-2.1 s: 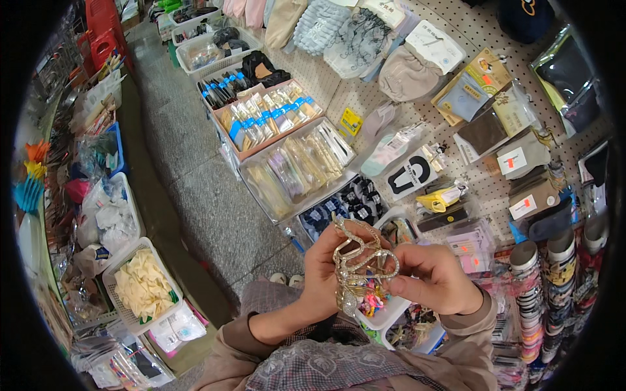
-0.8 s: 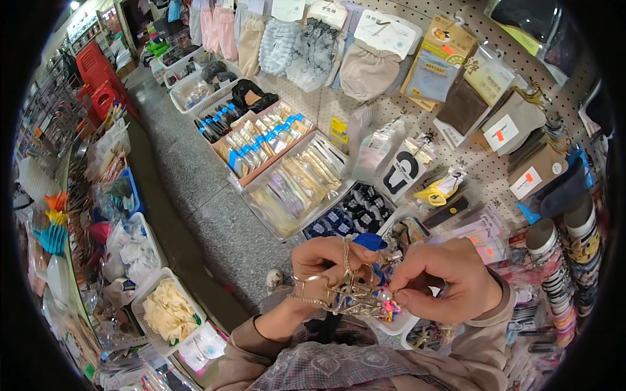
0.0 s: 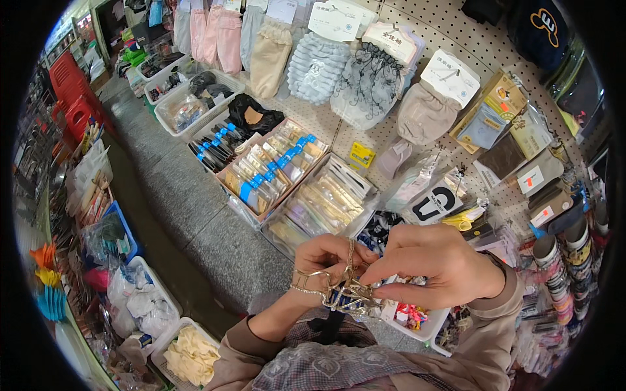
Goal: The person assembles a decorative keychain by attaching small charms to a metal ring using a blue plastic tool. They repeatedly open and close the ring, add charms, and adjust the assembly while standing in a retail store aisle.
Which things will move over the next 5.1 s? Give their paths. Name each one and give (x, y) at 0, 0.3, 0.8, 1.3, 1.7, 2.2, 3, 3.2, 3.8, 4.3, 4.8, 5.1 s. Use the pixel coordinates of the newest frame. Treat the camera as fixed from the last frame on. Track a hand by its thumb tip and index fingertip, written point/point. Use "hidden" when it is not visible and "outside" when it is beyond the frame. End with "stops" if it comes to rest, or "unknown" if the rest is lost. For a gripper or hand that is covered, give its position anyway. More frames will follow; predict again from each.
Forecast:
gold metal hair claw clips with pearl chains: (344, 293) (340, 273) (346, 262) (362, 260) (368, 279) (340, 288) (269, 277) (254, 255) (216, 133) (233, 81) (233, 78) (223, 81)
blue cloth: (339, 296) (336, 296) (376, 273) (380, 288) (361, 296) (323, 307) (249, 237) (237, 213) (224, 153) (219, 121) (205, 112) (201, 109)
left hand: (345, 272)/(353, 260) (342, 250)/(345, 240) (351, 242)/(345, 228) (370, 241)/(368, 228) (379, 262)/(388, 254) (347, 269)/(358, 265) (257, 266)/(261, 261) (246, 245)/(248, 239) (222, 128)/(222, 118) (225, 100)/(222, 81) (220, 99)/(255, 75) (220, 97)/(241, 62)
right hand: (383, 294)/(375, 282) (360, 264)/(349, 252) (269, 374)/(252, 367) (335, 351)/(322, 353) (410, 254)/(410, 239) (376, 263)/(371, 252) (321, 246)/(327, 246) (304, 225)/(298, 204) (231, 137)/(229, 111) (231, 76)/(254, 68) (212, 75)/(253, 79) (216, 80)/(243, 75)

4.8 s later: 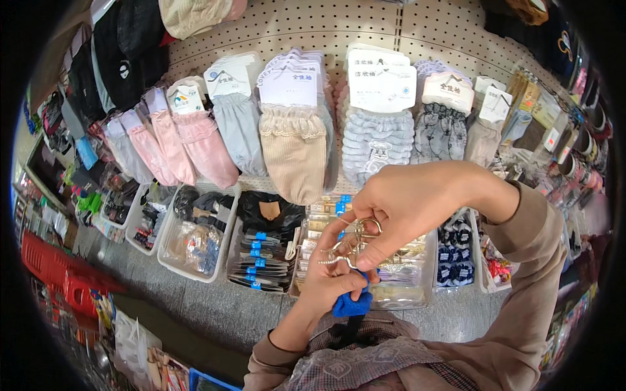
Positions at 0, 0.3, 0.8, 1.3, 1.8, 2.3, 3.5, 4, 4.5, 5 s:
gold metal hair claw clips with pearl chains: (356, 244) (357, 261) (334, 261) (304, 259) (306, 266) (308, 278) (351, 300) (350, 303) (342, 293) (333, 286)
blue cloth: (352, 302) (354, 307) (337, 303) (314, 302) (307, 303) (303, 312) (309, 314) (283, 292) (254, 275) (253, 271)
left hand: (367, 281)/(349, 211) (364, 278)/(323, 207) (345, 282)/(299, 210) (320, 275)/(277, 219) (315, 280)/(281, 255) (314, 289)/(287, 269) (339, 304)/(342, 290) (335, 302)/(336, 295) (314, 294)/(319, 284) (312, 289)/(313, 281)
right hand: (363, 274)/(388, 233) (390, 281)/(388, 241) (371, 260)/(369, 242) (359, 238)/(354, 233) (328, 309)/(335, 304) (330, 340)/(336, 320) (362, 312)/(373, 277) (367, 314)/(378, 280) (357, 309)/(371, 274) (345, 302)/(362, 278)

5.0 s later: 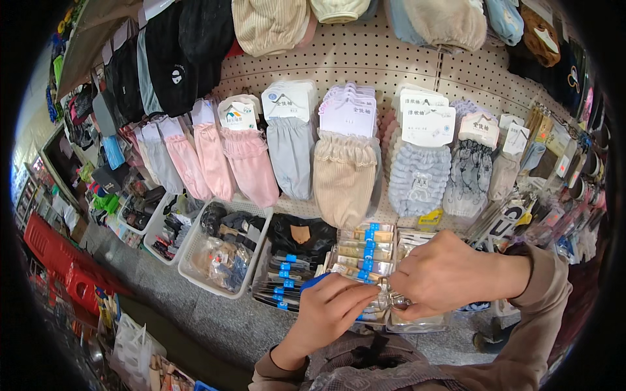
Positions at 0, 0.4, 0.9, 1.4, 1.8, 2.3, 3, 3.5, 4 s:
gold metal hair claw clips with pearl chains: (391, 293) (375, 294) (271, 306) (210, 306) (175, 265) (163, 234) (115, 242) (108, 255) (100, 227)
blue cloth: (315, 282) (291, 300) (280, 350) (229, 348) (152, 287) (140, 254) (103, 254) stops
left hand: (369, 299)/(374, 290) (345, 311)/(346, 298) (291, 336)/(281, 325) (231, 326)/(214, 318) (183, 293)/(171, 270) (166, 253)/(163, 237) (117, 253)/(110, 237) (107, 261)/(113, 248) (103, 234)/(105, 225)
right hand: (402, 307)/(418, 284) (385, 304)/(399, 282) (287, 323)/(295, 287) (224, 315)/(213, 283) (186, 258)/(182, 248) (169, 235)/(166, 221) (122, 249)/(117, 233) (109, 254)/(104, 245) (99, 231)/(91, 225)

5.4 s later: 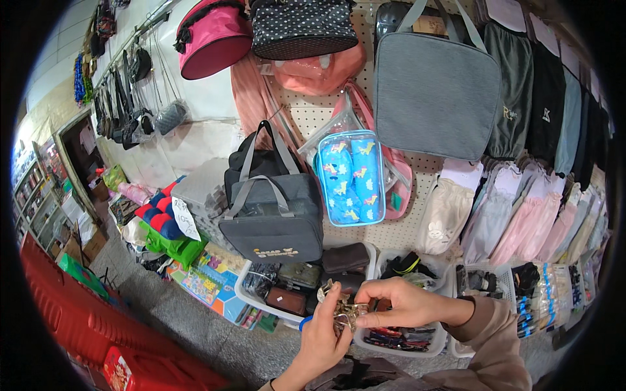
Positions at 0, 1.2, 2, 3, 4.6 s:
gold metal hair claw clips with pearl chains: (344, 311) (348, 267) (364, 266) (388, 334) (414, 298)
blue cloth: (308, 324) (295, 283) (358, 316) (355, 351) (359, 351)
left hand: (354, 322)/(333, 285) (343, 287)/(348, 245) (381, 284)/(355, 231) (378, 346)/(403, 299) (389, 324)/(398, 318)
right hand: (360, 324)/(357, 317) (378, 279)/(380, 265) (410, 297)/(410, 285) (402, 347)/(403, 311) (428, 311)/(448, 281)

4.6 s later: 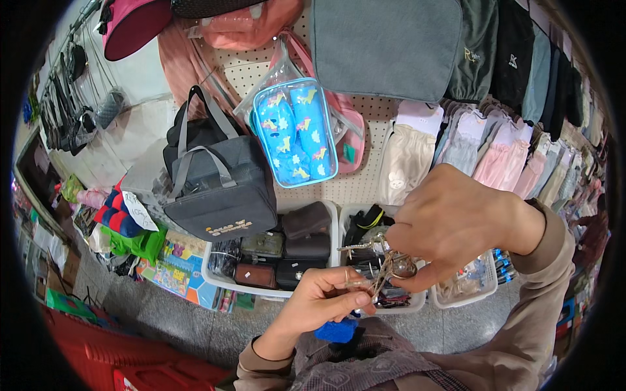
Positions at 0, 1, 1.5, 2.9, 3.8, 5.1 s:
gold metal hair claw clips with pearl chains: (386, 262) (385, 272) (380, 278) (371, 272) (343, 268) (327, 267)
blue cloth: (336, 329) (343, 342) (322, 327) (331, 323) (308, 305) (341, 307)
left hand: (364, 295)/(372, 286) (356, 302)/(367, 306) (340, 291)/(339, 287) (335, 293)/(334, 291) (297, 269)/(300, 264) (352, 290)/(311, 227)
right hand: (406, 278)/(425, 240) (405, 281)/(420, 247) (406, 282)/(422, 257) (402, 272)/(418, 243) (381, 247)/(386, 236) (356, 272)/(344, 256)

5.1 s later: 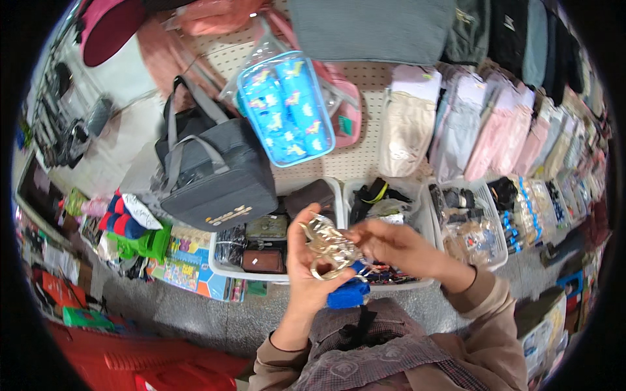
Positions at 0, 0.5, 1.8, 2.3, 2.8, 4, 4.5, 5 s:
gold metal hair claw clips with pearl chains: (331, 248) (332, 254) (314, 264) (311, 277) (306, 285) (305, 291) (317, 291) (311, 280)
blue cloth: (348, 290) (366, 327) (405, 251) (354, 302) (374, 306) (377, 265) (376, 222) (420, 280)
left hand: (359, 271)/(310, 206) (359, 269)/(299, 217) (340, 274)/(287, 239) (347, 282)/(295, 264) (340, 286)/(291, 269) (330, 285)/(291, 276) (335, 290)/(309, 275) (338, 315)/(305, 257)
right hand: (362, 251)/(348, 235) (355, 309)/(341, 281) (405, 236)/(410, 197) (352, 301)/(341, 283) (365, 308)/(361, 282) (373, 271)/(361, 243) (383, 237)/(363, 227) (405, 268)/(401, 263)

